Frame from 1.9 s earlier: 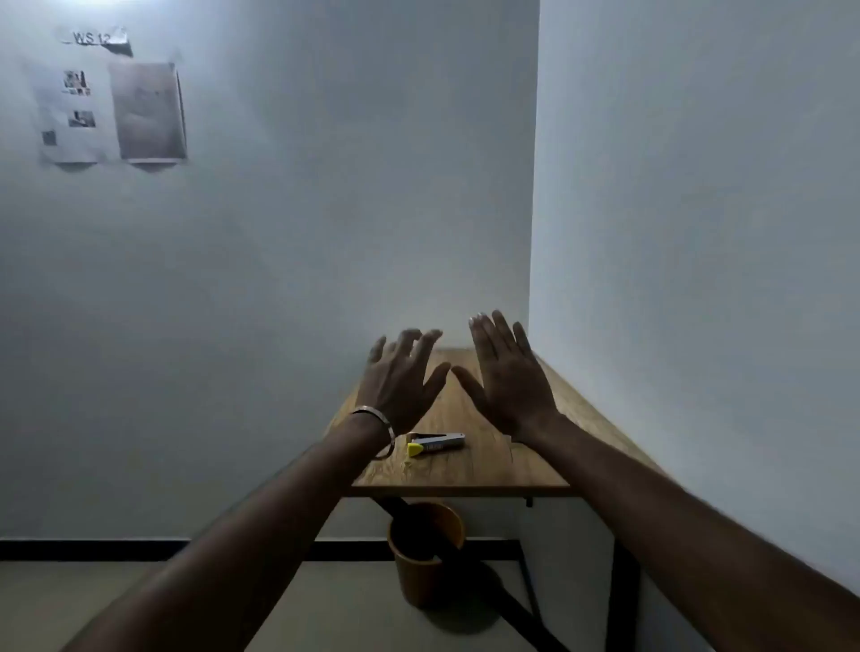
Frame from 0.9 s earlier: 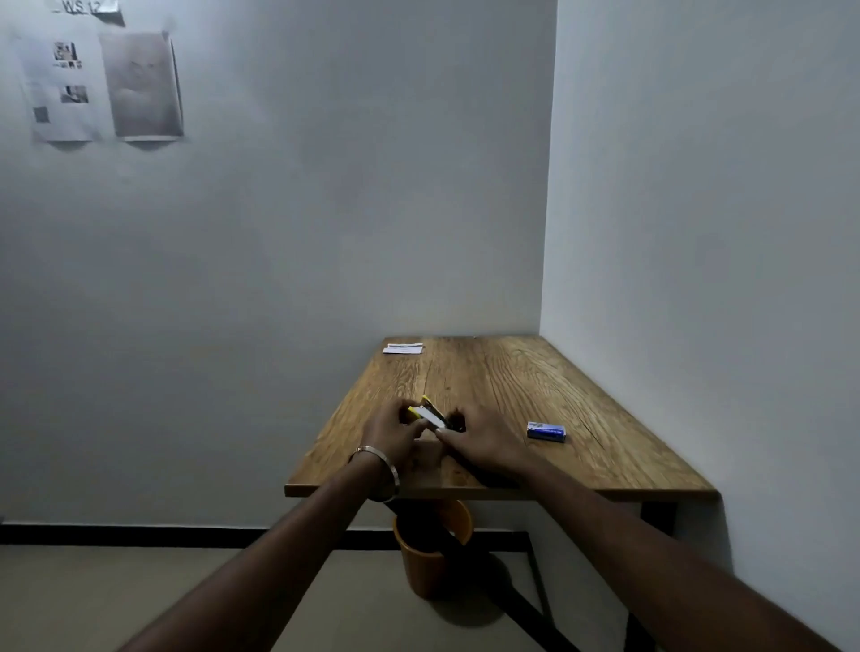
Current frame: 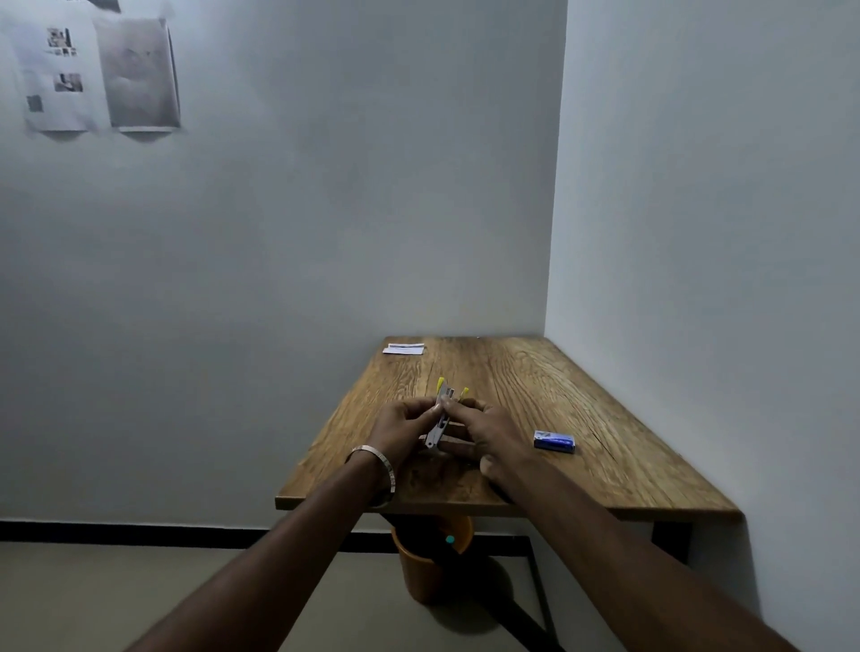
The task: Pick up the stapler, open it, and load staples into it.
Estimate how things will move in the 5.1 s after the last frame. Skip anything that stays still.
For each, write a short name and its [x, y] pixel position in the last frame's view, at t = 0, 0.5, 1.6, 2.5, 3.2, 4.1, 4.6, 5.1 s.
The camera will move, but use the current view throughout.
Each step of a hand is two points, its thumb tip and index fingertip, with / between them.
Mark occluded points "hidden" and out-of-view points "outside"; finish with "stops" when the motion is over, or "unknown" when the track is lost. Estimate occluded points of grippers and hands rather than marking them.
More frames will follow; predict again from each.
yellow and silver stapler: [441, 415] [435, 416] [422, 430] [425, 433] [434, 436] [465, 436] [454, 434] [453, 434]
left hand: [441, 405]/[451, 405] [434, 405]/[435, 400] [428, 400]/[430, 401] [401, 424]/[395, 413] [428, 421]/[427, 414] [455, 429]/[468, 427] [452, 420]/[451, 412] [446, 420]/[452, 415]
right hand: [437, 401]/[439, 408] [442, 395]/[447, 396] [446, 407]/[450, 404] [464, 439]/[467, 431] [475, 436]/[475, 417] [472, 429]/[471, 409] [472, 430]/[473, 414] [472, 432]/[473, 417]

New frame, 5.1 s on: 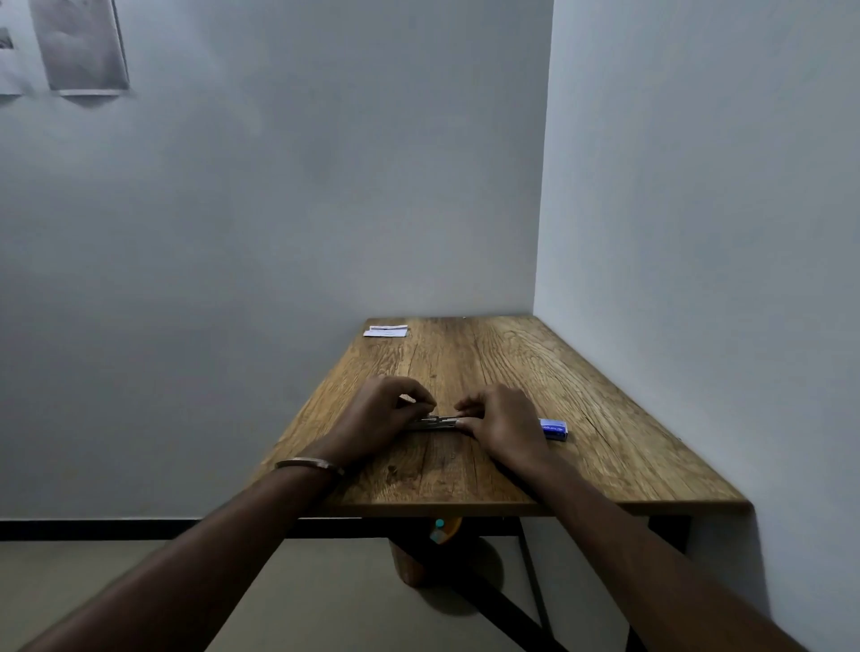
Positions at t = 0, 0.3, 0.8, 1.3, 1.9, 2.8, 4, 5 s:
yellow and silver stapler: [433, 423] [432, 424] [427, 424] [426, 424] [427, 422] [450, 383] [452, 393] [452, 383]
left hand: [426, 408]/[433, 402] [425, 407]/[432, 403] [411, 403]/[416, 395] [409, 430]/[416, 404] [412, 428]/[418, 401] [434, 371]/[433, 387] [448, 421]/[442, 399] [441, 389]/[450, 376]
right hand: [455, 420]/[456, 403] [455, 421]/[457, 405] [458, 419]/[456, 404] [461, 417]/[450, 411] [453, 400]/[445, 387] [467, 378]/[431, 370] [470, 377]/[441, 388] [470, 373]/[456, 378]

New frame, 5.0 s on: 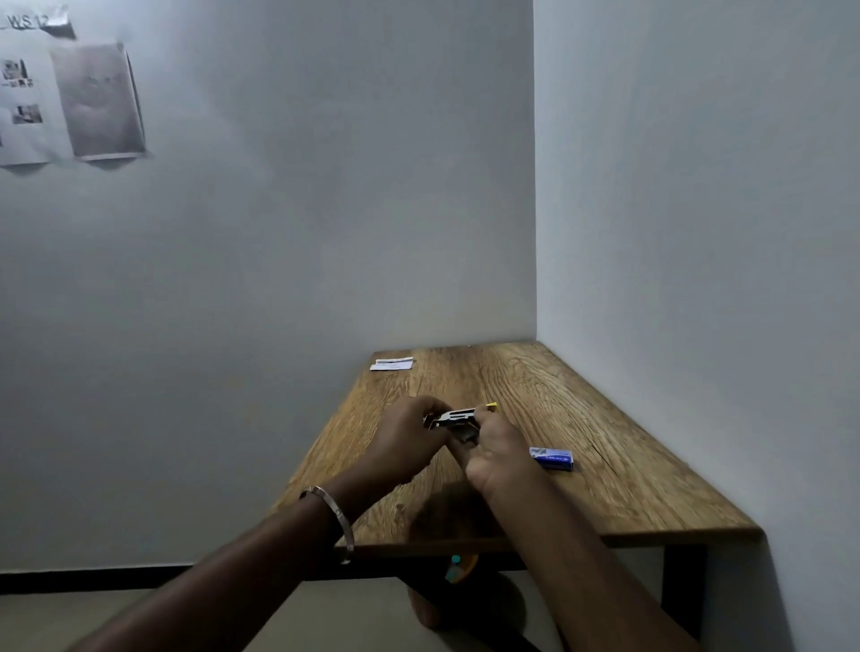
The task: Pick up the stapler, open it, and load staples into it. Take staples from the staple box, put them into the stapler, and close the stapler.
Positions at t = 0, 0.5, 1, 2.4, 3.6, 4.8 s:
yellow and silver stapler: [456, 418] [446, 438] [438, 422] [440, 450] [417, 457] [417, 457]
blue staple box: [551, 458] [551, 458] hidden [545, 456] [477, 466] [484, 467]
left hand: [445, 425]/[453, 411] [448, 455]/[453, 430] [432, 427]/[429, 432] [432, 451]/[422, 431] [466, 467]/[466, 449] [468, 468]/[468, 447]
right hand: [473, 407]/[459, 412] [463, 416]/[459, 430] [458, 434]/[457, 435] [530, 467]/[525, 446] [497, 471]/[486, 447] [521, 457]/[502, 454]

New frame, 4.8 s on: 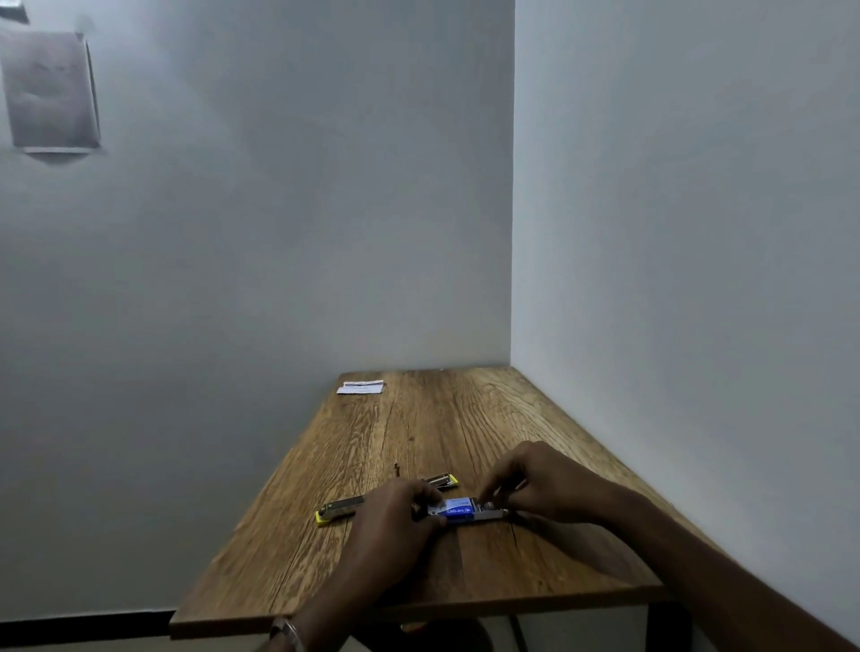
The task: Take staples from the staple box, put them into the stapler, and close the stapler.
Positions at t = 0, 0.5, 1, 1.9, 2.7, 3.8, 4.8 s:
small strip of staples: hidden hidden hidden [486, 481] [487, 459] hidden hidden
left hand: [444, 510]/[444, 485] [445, 510]/[444, 486] [445, 510]/[445, 487] [444, 510]/[444, 483] [438, 478]/[435, 466] [377, 498]/[370, 482] [376, 497]/[372, 488]
right hand: [501, 497]/[481, 493] [500, 498]/[485, 492] [502, 508]/[482, 499] [491, 483]/[485, 482] [491, 457]/[483, 451] [419, 483]/[411, 461] [428, 482]/[414, 478]

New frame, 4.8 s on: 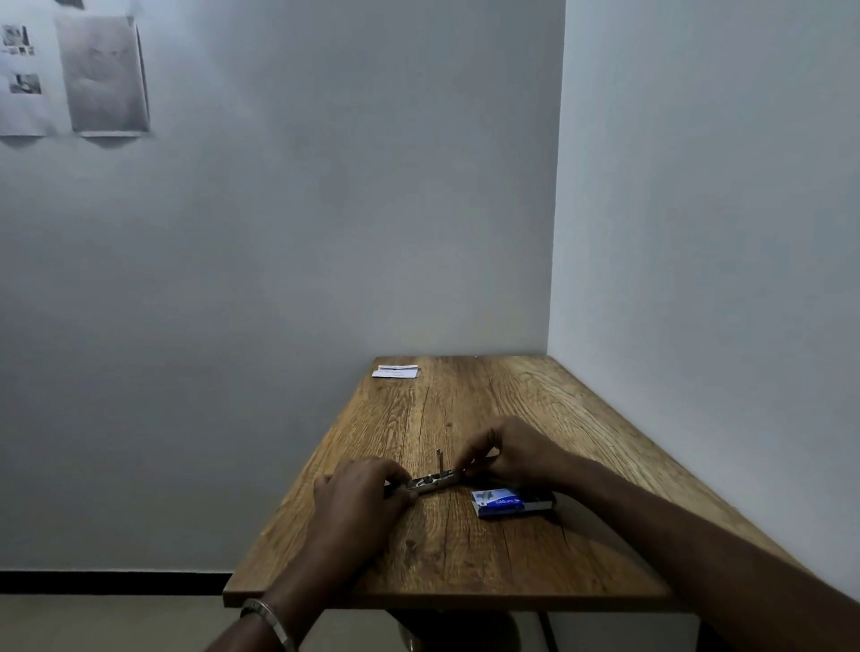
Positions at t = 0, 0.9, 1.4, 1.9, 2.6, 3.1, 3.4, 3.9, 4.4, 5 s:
yellow and silver stapler: [425, 484] [429, 484] [431, 484] [425, 486] [427, 485] [432, 484] [429, 481] [468, 458] [465, 454] [493, 433]
left hand: [419, 482]/[415, 472] [419, 481]/[415, 476] [417, 485]/[416, 475] [420, 484]/[415, 476] [418, 484]/[416, 476] [408, 493]/[400, 470] [391, 479]/[392, 474] [471, 443]/[466, 420] [480, 474]/[476, 441] [513, 448]/[513, 440]
right hand: [470, 469]/[455, 464] [502, 464]/[491, 461] [446, 460]/[433, 442] [478, 465]/[467, 459] [477, 475]/[462, 471] [499, 474]/[491, 467] [501, 476]/[494, 468] [498, 470]/[491, 465] [499, 451]/[494, 455] [515, 403]/[482, 422]

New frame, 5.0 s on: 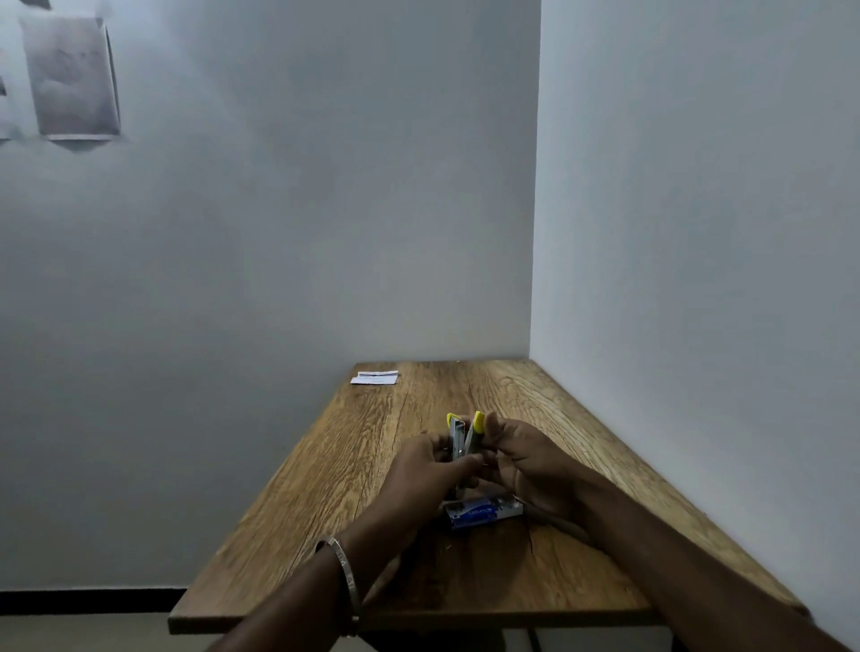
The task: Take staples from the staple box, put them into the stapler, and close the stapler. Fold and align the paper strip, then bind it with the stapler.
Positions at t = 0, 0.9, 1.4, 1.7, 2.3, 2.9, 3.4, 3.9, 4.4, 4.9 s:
yellow and silver stapler: [464, 441] [478, 430] [512, 414] [497, 459] [499, 461] [506, 481] stops
left hand: [479, 458]/[480, 449] [490, 447]/[484, 420] [427, 465]/[419, 453] [408, 489]/[405, 472] [408, 491]/[406, 472] [373, 420]/[370, 388] [373, 383]/[365, 366] [368, 385]/[362, 391] [373, 386]/[366, 397] [372, 402]/[363, 415]
right hand: [482, 411]/[451, 430] [499, 398]/[454, 420] [489, 411]/[494, 412] [483, 470]/[484, 452] [475, 459]/[482, 436] [394, 409]/[398, 378] [391, 391]/[395, 372] [383, 389]/[391, 395] [388, 389]/[392, 396] [392, 406]/[395, 412]

